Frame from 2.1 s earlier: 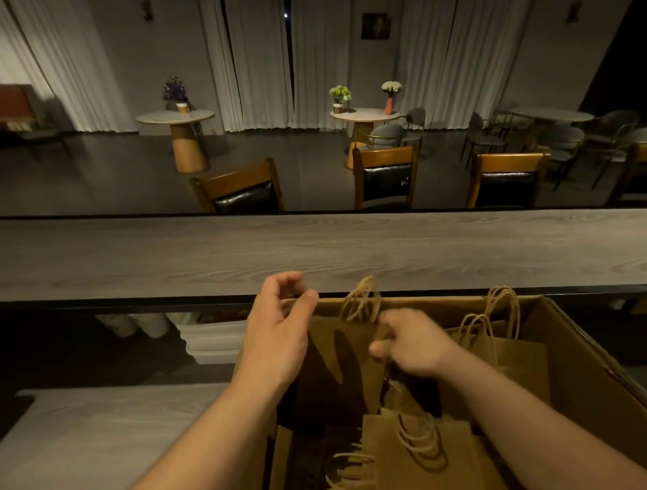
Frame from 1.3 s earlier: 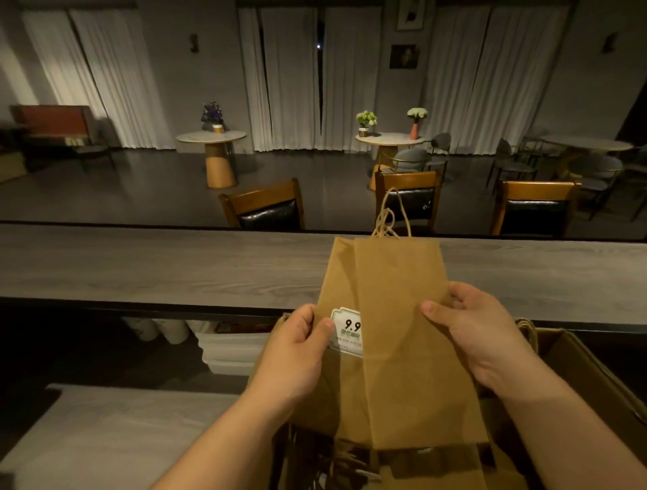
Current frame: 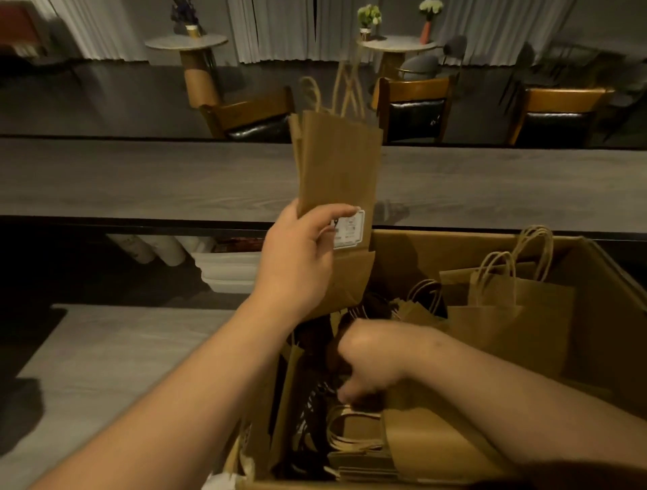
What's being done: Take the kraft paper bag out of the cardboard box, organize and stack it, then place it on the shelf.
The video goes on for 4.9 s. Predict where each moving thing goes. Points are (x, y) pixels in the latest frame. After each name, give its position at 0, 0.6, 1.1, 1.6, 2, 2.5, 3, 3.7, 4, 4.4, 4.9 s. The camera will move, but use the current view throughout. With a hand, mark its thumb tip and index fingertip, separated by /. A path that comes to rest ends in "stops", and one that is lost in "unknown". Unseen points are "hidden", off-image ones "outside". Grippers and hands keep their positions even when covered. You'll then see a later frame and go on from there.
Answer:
stack of kraft paper bags: (337, 207) (346, 209) (385, 255) (366, 237) (369, 236) (369, 238) (356, 236) (364, 251) (355, 256) (343, 270) (355, 256)
left hand: (326, 229)/(353, 201) (333, 235)/(355, 213) (376, 256)/(375, 238) (328, 189)/(335, 213) (332, 212)/(332, 205) (299, 197)/(316, 205) (338, 229)/(339, 219) (352, 228)/(350, 214) (339, 208)/(333, 204) (315, 198)/(309, 193) (355, 211)/(328, 197)
right hand: (340, 396)/(357, 382) (366, 347)/(356, 341) (431, 185)/(423, 168) (384, 229)/(399, 210) (431, 199)/(437, 182) (457, 188)/(467, 170) (394, 233)/(368, 170) (371, 270)/(345, 263) (423, 204)/(417, 179) (484, 132)/(498, 110) (343, 222)/(338, 202)

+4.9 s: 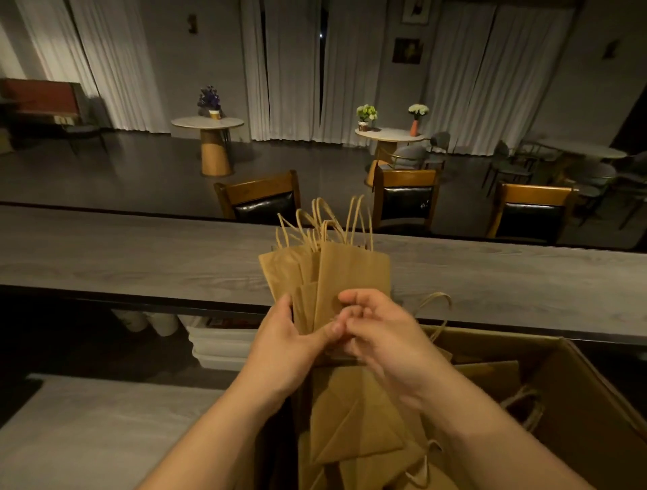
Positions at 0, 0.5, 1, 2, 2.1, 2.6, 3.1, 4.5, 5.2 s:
stack of kraft paper bags: (349, 354) (346, 356) (341, 370) (297, 317) (283, 316) (215, 296) (111, 331) outside outside
kraft paper bag: hidden hidden hidden (403, 436) (396, 424) (379, 338) (305, 331) (171, 344) (96, 401)
left hand: (350, 312)/(326, 293) (329, 317)/(313, 296) (325, 325)/(339, 309) (278, 296)/(258, 287) (261, 296)/(241, 286) (182, 283)/(186, 283) (79, 321)/(62, 319) outside outside
right hand: (339, 319)/(334, 300) (429, 362)/(442, 371) (416, 248)/(409, 250) (382, 286)/(367, 295) (419, 276)/(384, 300) (361, 340)/(377, 311) (333, 325)/(335, 309) (164, 320)/(164, 305) (66, 357)/(75, 345)

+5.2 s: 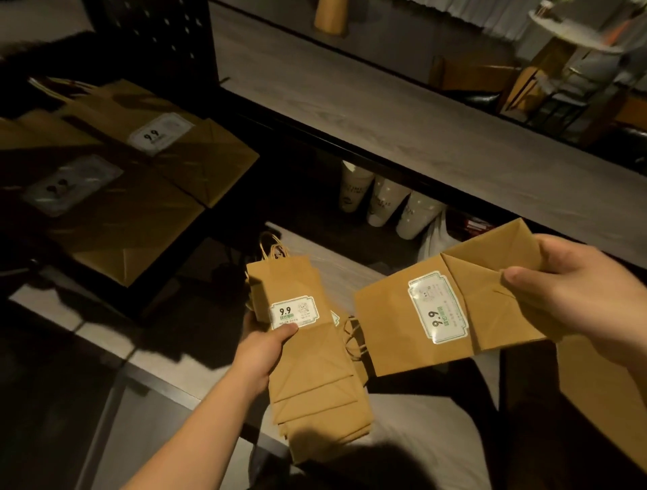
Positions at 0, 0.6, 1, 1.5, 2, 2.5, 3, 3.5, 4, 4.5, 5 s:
stack of kraft paper bags: (308, 349) (306, 347) (303, 343) (321, 297) (346, 317) (351, 327) (336, 341) (334, 350) (386, 312) (402, 256) (219, 178)
kraft paper bag: (455, 303) (309, 308) hidden hidden hidden hidden hidden hidden hidden hidden hidden
left hand: (298, 328)/(274, 312) (261, 304)/(279, 314) (304, 322)/(287, 321) (318, 294)/(294, 302) (309, 307)/(311, 271) (322, 327)/(327, 293) (306, 346)/(305, 310) (314, 344)/(298, 309) (346, 299)/(282, 243) (354, 216)/(338, 201) (142, 111)/(138, 121)
right hand: (495, 265)/(490, 251) (342, 350)/(351, 340) (308, 319)/(331, 314) (348, 319)/(346, 300) (382, 343)/(396, 323) (377, 346)/(440, 292) (365, 377)/(387, 343) (359, 380)/(367, 356) (412, 347)/(428, 324) (437, 304)/(435, 272) (268, 208)/(275, 190)

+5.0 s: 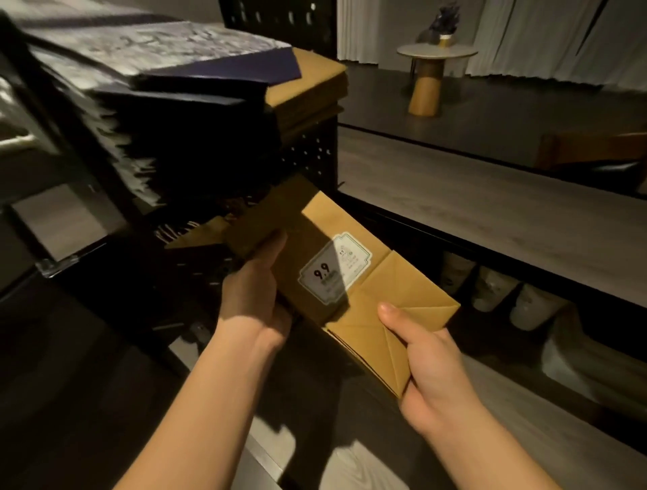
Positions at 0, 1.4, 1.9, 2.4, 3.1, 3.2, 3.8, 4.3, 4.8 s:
stack of kraft paper bags: (339, 278) (258, 340) hidden hidden hidden hidden hidden hidden hidden
right hand: (379, 307)/(384, 286) (262, 285)/(275, 300) (347, 301)/(352, 312) outside unknown

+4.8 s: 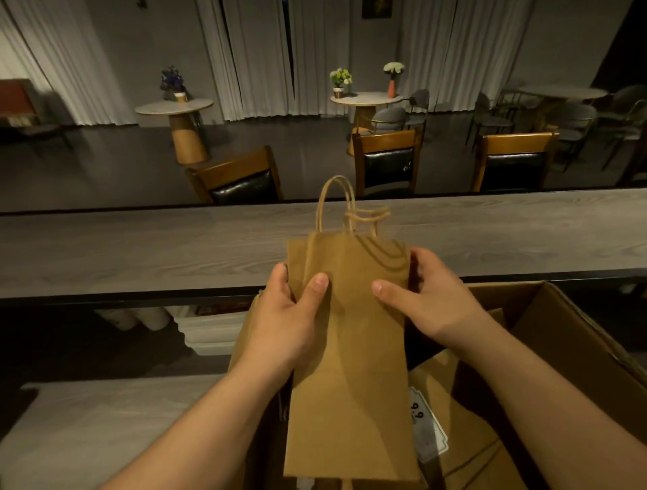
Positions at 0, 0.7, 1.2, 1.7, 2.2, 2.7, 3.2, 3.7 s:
stack of kraft paper bags: (352, 354) (340, 283) (335, 296) (351, 328) (350, 313) (345, 324) (309, 298) (310, 298)
left hand: (324, 271)/(316, 262) (345, 294)/(330, 271) (335, 297)/(322, 265) (338, 298)/(357, 300) (334, 292)/(325, 281) (339, 301)/(285, 230) (306, 280)/(258, 218) (308, 282)/(261, 219)
right hand: (370, 280)/(396, 245) (357, 279)/(376, 261) (421, 421)/(392, 394) (353, 376)/(334, 360) (359, 287)/(415, 247) (369, 272)/(388, 252) (385, 389)/(372, 348) (407, 393)/(391, 388)

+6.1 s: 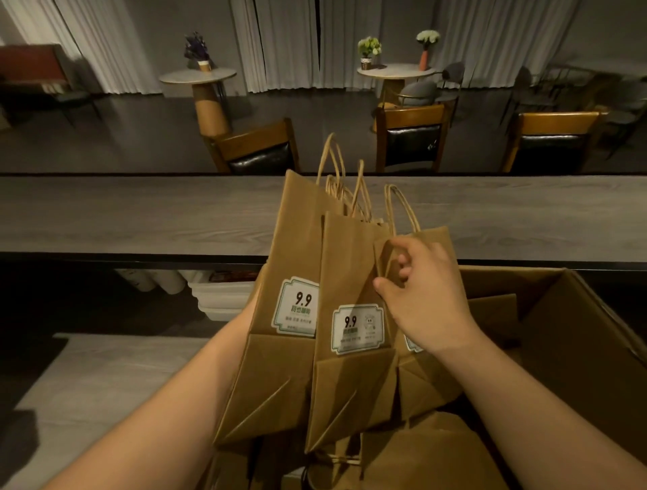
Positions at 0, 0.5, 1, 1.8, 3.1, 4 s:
stack of kraft paper bags: (339, 318) (335, 334) (308, 318) (344, 318) (332, 283) (340, 304)
right hand: (374, 277)/(390, 233) (348, 279)/(356, 248) (344, 258)/(344, 224) (366, 261)/(399, 244) (410, 273)/(418, 271) (419, 272)/(444, 239)

